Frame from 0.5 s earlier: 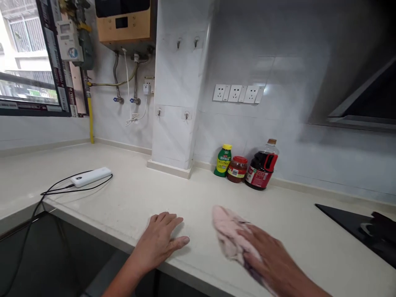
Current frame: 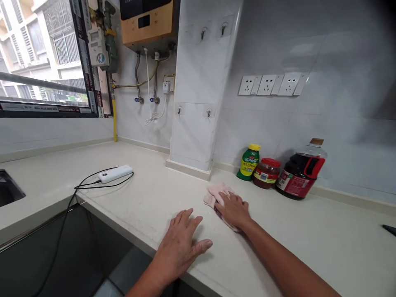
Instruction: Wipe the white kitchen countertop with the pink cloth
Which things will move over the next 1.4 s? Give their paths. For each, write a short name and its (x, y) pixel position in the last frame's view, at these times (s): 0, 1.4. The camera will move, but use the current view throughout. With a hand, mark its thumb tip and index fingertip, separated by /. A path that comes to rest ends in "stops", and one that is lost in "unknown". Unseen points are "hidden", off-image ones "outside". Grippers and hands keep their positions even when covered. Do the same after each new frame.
pink cloth with purple patch: (218, 198) (272, 231)
left hand: (209, 243)/(203, 220) (205, 235)/(200, 221)
right hand: (217, 202)/(222, 193) (276, 243)/(278, 230)

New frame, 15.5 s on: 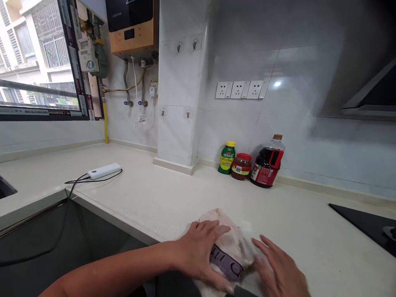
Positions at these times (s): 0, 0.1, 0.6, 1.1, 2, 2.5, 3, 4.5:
pink cloth with purple patch: (224, 252) (215, 250) (194, 238) (326, 258) (217, 239) (223, 250) (229, 261) hidden
left hand: (231, 295)/(227, 228) (217, 261)/(214, 217) (183, 215)/(187, 210) (192, 233)/(194, 220) (197, 228)/(201, 214) (198, 234)/(200, 222) (198, 234)/(202, 219) (194, 249)/(200, 226)
right hand: (248, 259)/(242, 240) (230, 253)/(229, 236) (197, 239)/(194, 228) (344, 259)/(333, 250) (221, 236)/(215, 228) unknown

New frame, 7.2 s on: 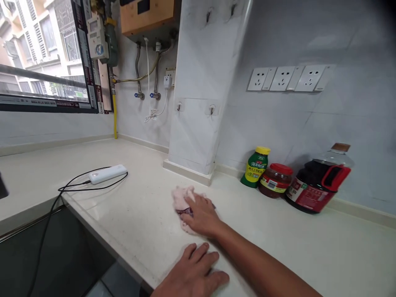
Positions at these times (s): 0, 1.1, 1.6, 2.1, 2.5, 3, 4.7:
pink cloth with purple patch: (187, 208) (256, 219) (256, 230) (245, 245) (232, 262) outside outside
left hand: outside/(229, 281) outside/(229, 282) outside/(221, 281) outside/(226, 257) outside/(221, 242) (227, 291)/(220, 244) outside/(224, 254)
right hand: (184, 216)/(186, 198) (256, 227)/(258, 216) (268, 240)/(259, 223) unknown

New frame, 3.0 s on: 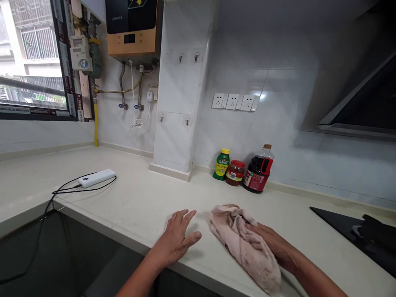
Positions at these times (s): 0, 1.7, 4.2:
pink cloth with purple patch: (245, 244) (252, 241) (238, 243)
left hand: (200, 234)/(197, 213) (205, 246)/(199, 221) (201, 237)/(198, 221)
right hand: (246, 224)/(238, 224) (247, 238)/(245, 226) (233, 241)/(231, 228)

